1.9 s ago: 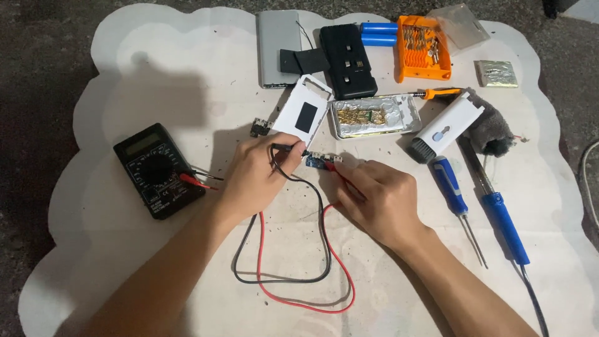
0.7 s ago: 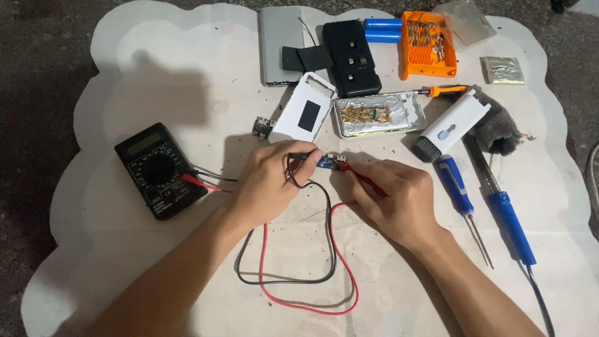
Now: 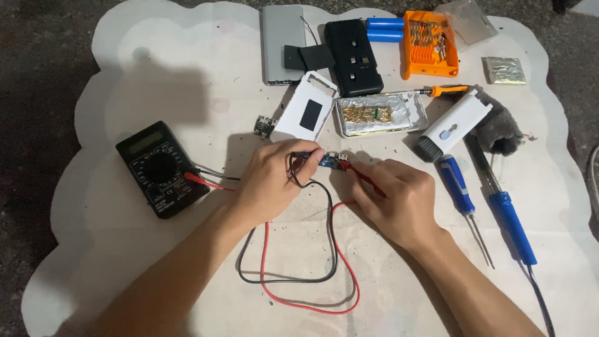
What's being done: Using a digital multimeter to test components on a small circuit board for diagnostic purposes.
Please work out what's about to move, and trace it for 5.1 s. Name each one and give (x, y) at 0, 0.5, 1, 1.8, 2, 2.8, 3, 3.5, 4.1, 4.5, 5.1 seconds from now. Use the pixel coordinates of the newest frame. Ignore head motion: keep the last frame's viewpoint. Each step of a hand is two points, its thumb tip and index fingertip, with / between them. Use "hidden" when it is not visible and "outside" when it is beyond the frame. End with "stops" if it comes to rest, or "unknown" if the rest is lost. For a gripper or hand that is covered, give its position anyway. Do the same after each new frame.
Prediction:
red multimeter probe: (363, 179) (364, 176) (362, 176) (361, 176) (374, 171) (388, 167) stops
right hand: (350, 174)/(353, 166) (349, 172)/(354, 166) (351, 175)/(352, 162) (348, 175)/(352, 164) (354, 163)/(356, 156) (367, 162)/(367, 157) stops

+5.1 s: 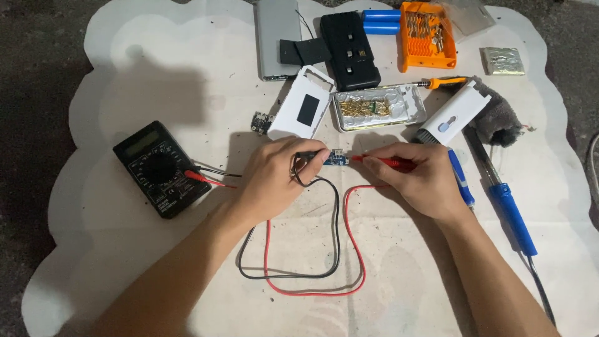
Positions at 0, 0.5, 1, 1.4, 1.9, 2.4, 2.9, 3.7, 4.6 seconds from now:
red multimeter probe: (387, 162) (387, 162) (388, 162) (388, 163) (385, 164) (382, 164) (374, 165) stops
right hand: (364, 160)/(363, 154) (365, 160)/(364, 156) (362, 159)/(362, 153) (364, 162)/(363, 156) (361, 161)/(359, 155) (359, 163)/(357, 157) (353, 163)/(350, 155) stops

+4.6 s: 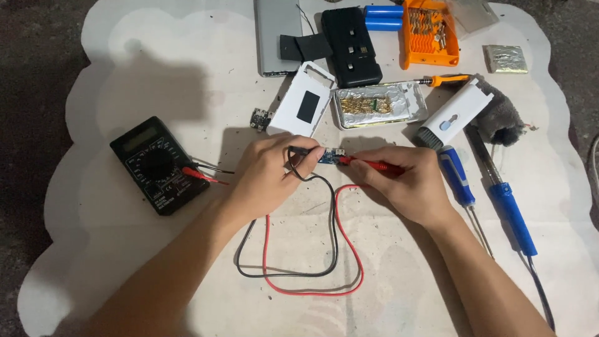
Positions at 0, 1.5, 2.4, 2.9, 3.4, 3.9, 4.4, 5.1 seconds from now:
black multimeter probe: (300, 151) (299, 153) (299, 151) (300, 151) (299, 151) (297, 149) (290, 143) (304, 151)
red multimeter probe: (374, 166) (373, 170) (374, 170) (363, 184) (364, 181) (366, 180) (371, 177) (371, 175)
left hand: (321, 149)/(319, 150) (320, 150)/(317, 154) (320, 149)/(317, 154) (321, 149)/(317, 152) (319, 148)/(317, 152) (317, 145)/(315, 146) (311, 140)/(308, 144) (323, 149)/(322, 150)
right hand: (351, 165)/(350, 157) (354, 168)/(353, 165) (354, 167)/(353, 162) (344, 180)/(347, 173) (345, 175)/(351, 172) (348, 174)/(353, 170) (354, 169)/(358, 167) (353, 167)/(357, 164)

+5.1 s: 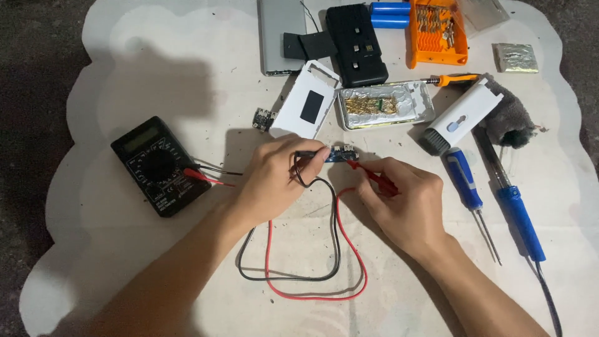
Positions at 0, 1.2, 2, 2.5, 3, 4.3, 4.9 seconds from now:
black multimeter probe: (308, 154) (293, 146) (299, 152) stops
left hand: (327, 151)/(326, 153) (317, 144)/(314, 151) (322, 150)/(318, 156) stops

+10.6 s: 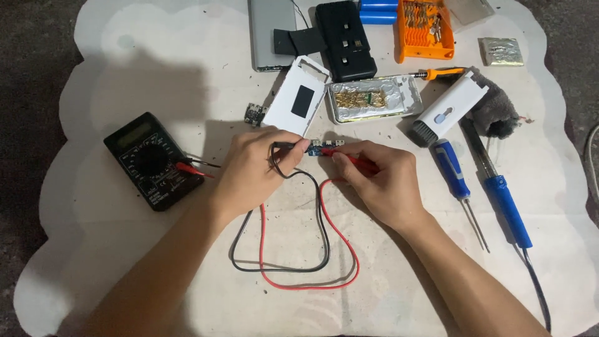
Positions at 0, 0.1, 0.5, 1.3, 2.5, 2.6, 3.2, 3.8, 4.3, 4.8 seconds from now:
red multimeter probe: (354, 161) (357, 161) (360, 160) (361, 159) (368, 161) (363, 166) (366, 166) (369, 161) stops
right hand: (336, 155)/(334, 149) (339, 155)/(337, 150) (344, 154)/(342, 152) (343, 154)/(343, 151) (348, 157)/(346, 154) (346, 161)/(344, 158) (346, 161)/(346, 158) (352, 158)/(352, 156) stops

